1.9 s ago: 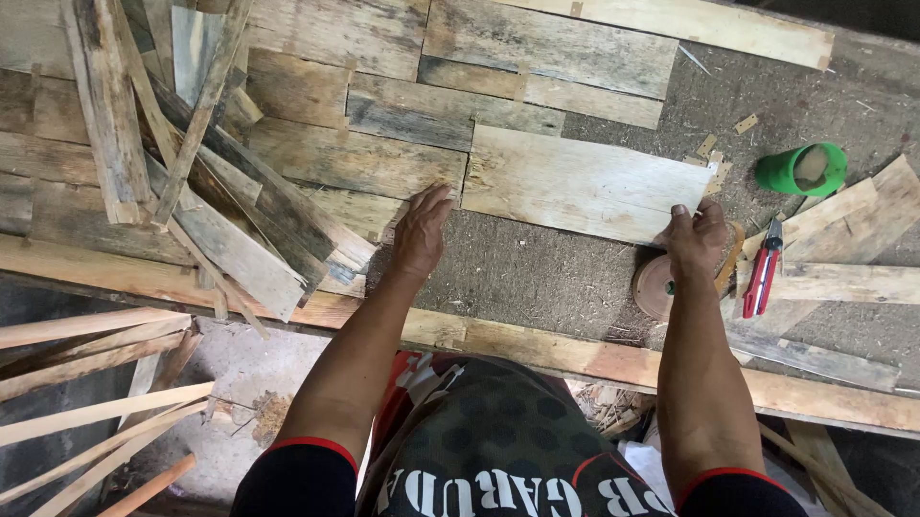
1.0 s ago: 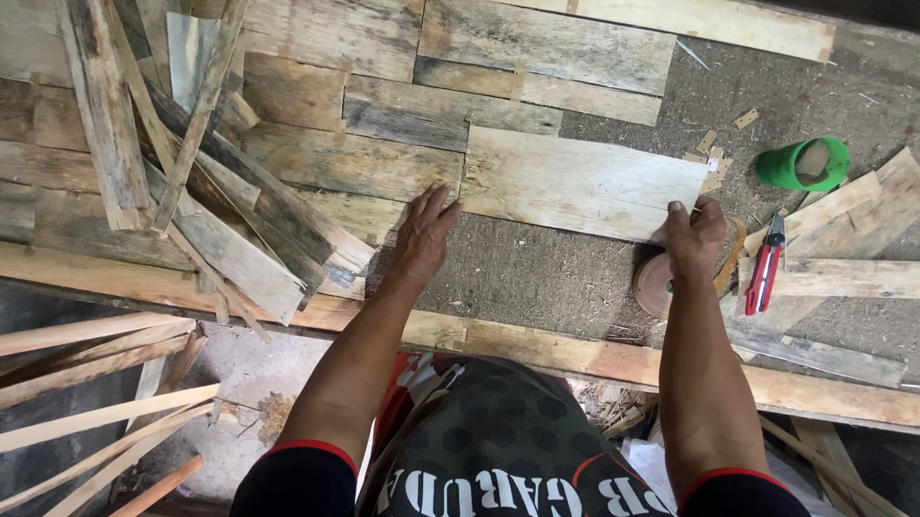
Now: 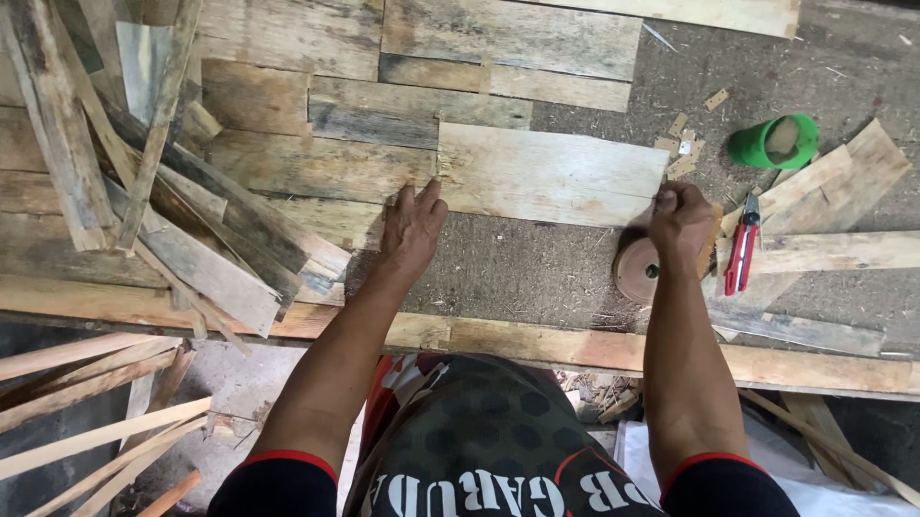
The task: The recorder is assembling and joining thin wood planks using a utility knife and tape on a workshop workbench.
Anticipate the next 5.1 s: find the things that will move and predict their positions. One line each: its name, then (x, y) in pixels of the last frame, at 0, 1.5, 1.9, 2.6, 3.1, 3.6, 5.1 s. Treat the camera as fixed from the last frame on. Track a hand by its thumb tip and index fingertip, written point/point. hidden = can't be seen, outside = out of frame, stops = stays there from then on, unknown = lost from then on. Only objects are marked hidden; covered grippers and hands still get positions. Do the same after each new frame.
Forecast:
red utility knife: (742, 246) (472, 166) (465, 151) (459, 143) (459, 152) stops
left hand: (426, 224)/(434, 208) (425, 229)/(445, 193) (430, 223)/(447, 196) (428, 225)/(444, 195) (429, 222)/(443, 194) (426, 218)/(446, 189) (423, 223)/(431, 190)
right hand: (668, 192)/(665, 190) (475, 170)/(479, 164) (474, 148)/(466, 147) (467, 151)/(462, 141) (482, 153)/(457, 147) (491, 160)/(463, 144) (479, 157)/(466, 142)

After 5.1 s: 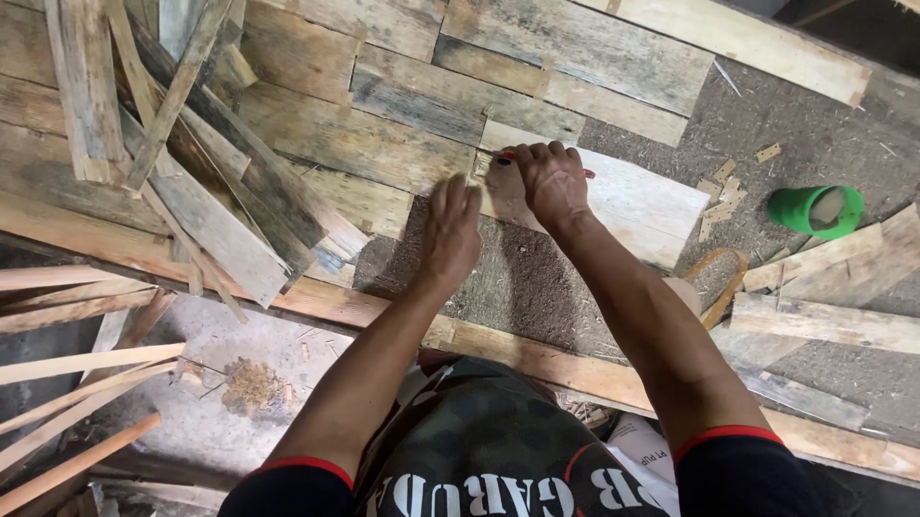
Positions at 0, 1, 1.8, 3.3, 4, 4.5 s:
wide pale wood veneer plank: (586, 194) (580, 195) (530, 262) (562, 244) (565, 254) (572, 228)
red utility knife: (520, 158) (519, 161) (564, 174) (610, 175) (614, 270) (657, 233)
left hand: (461, 222)/(477, 191) (502, 210)/(501, 207) (504, 180)/(513, 165) (510, 318)/(540, 239) (531, 263)/(518, 235) (530, 279)/(529, 274)
right hand: (533, 168)/(522, 150) (535, 170)/(521, 150) (580, 210)/(586, 171) (609, 189)/(601, 175) (601, 286)/(609, 283) (631, 249)/(641, 253)

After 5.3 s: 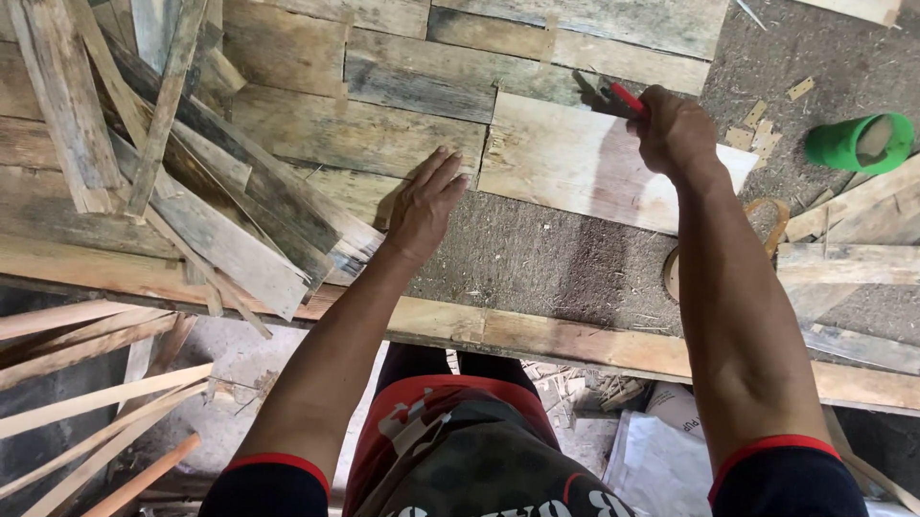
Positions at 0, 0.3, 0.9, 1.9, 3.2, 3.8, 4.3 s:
red utility knife: (628, 99) (625, 100) (623, 99) (622, 96) (529, 134) stops
left hand: (443, 195)/(463, 181) (444, 195)/(465, 181) (438, 200)/(475, 178) (463, 205)/(476, 178) stops
right hand: (630, 118)/(641, 121) (626, 119)/(638, 118) (622, 121)/(640, 111) (624, 111)/(635, 114) (544, 143)/(545, 134) (544, 145)/(546, 134) (554, 142)/(547, 137)

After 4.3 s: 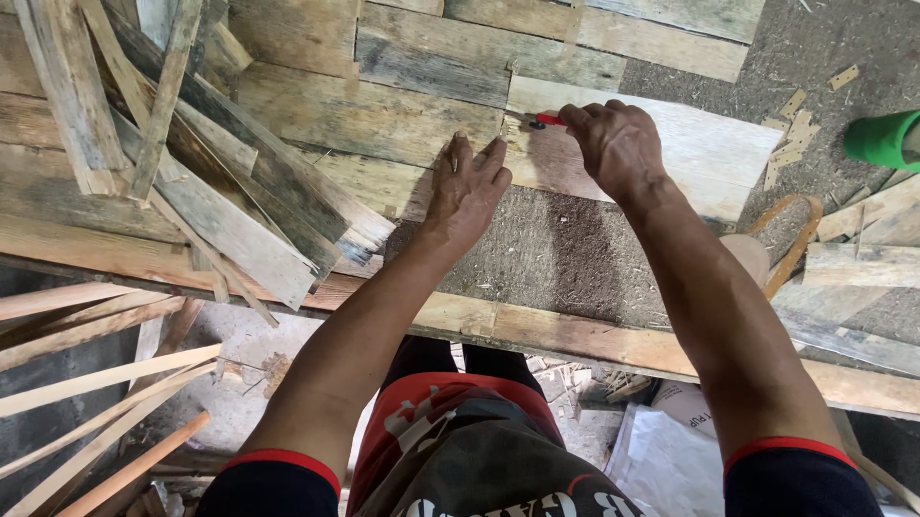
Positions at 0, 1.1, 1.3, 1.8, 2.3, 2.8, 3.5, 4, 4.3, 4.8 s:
wide pale wood veneer plank: (637, 148) (639, 140) (641, 136) (625, 131) (608, 192) (616, 190) stops
red utility knife: (552, 121) (579, 108) (586, 107) (604, 68) (684, 113) (677, 108) (671, 106) (666, 118) (664, 122) (658, 132)
left hand: (474, 196)/(494, 168) (539, 185)/(519, 183) (563, 181)/(550, 166) (554, 134)/(546, 115) (599, 100)/(592, 80) (594, 191)/(607, 151) (563, 286)/(593, 207) stops
right hand: (582, 130)/(574, 125) (597, 119)/(597, 114) (600, 118)/(603, 110) (636, 94)/(622, 67) (685, 134)/(698, 97) (673, 131)/(684, 105) (666, 153)/(677, 114) (662, 164)/(671, 123) (662, 156)/(659, 138) (653, 183)/(662, 141)

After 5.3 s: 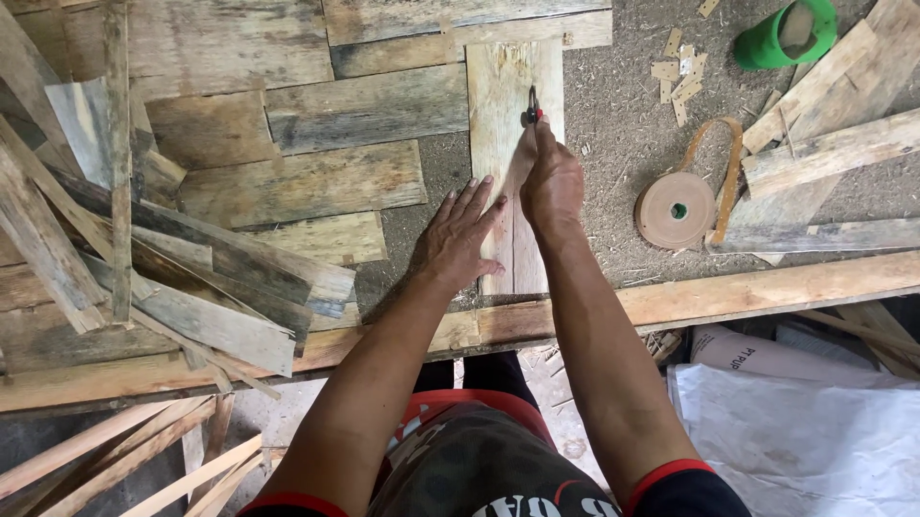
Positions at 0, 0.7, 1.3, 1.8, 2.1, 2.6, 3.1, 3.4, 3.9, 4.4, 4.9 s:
red utility knife: (536, 115) (535, 139) (534, 154) (533, 171) (534, 178) (535, 197) (537, 215) (536, 219) (536, 239) (535, 263) (533, 280)
left hand: (502, 278)/(503, 196) (499, 277)/(501, 195) (497, 278)/(500, 196) (495, 280)/(499, 200) (495, 280)/(498, 200) (496, 279)/(500, 197) (498, 275)/(501, 195) (497, 279)/(501, 198) (495, 276)/(498, 196) (496, 277)/(514, 205) (493, 277)/(516, 214)
right hand: (554, 164)/(541, 124) (550, 186)/(542, 140) (550, 199)/(543, 157) (546, 212)/(539, 177) (545, 219)/(539, 185) (548, 235)/(544, 206) (549, 256)/(545, 220) (549, 256)/(543, 227) (553, 289)/(544, 249) (546, 308)/(542, 271) (543, 329)/(542, 287)

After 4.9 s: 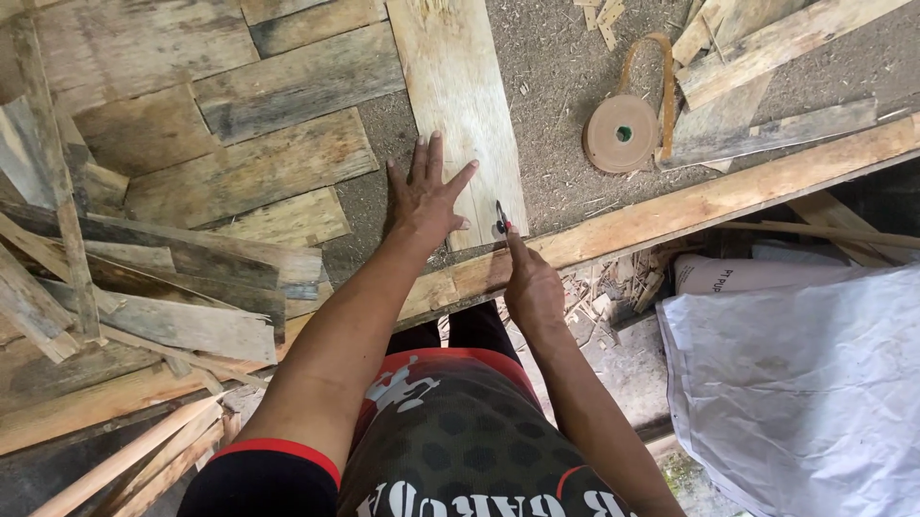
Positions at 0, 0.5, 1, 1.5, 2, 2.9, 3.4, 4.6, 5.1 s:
red utility knife: (505, 225) (509, 243) (510, 258) (521, 180) (463, 21) (463, 17) (461, 13) (474, 103) (488, 159)
right hand: (524, 272)/(515, 230) (532, 289)/(518, 253) (536, 302)/(522, 264) (536, 201)/(528, 174) (467, 42)/(467, 20) (464, 40)/(466, 21) (472, 21)/(458, 25) (493, 128)/(482, 108) (510, 195)/(500, 162)

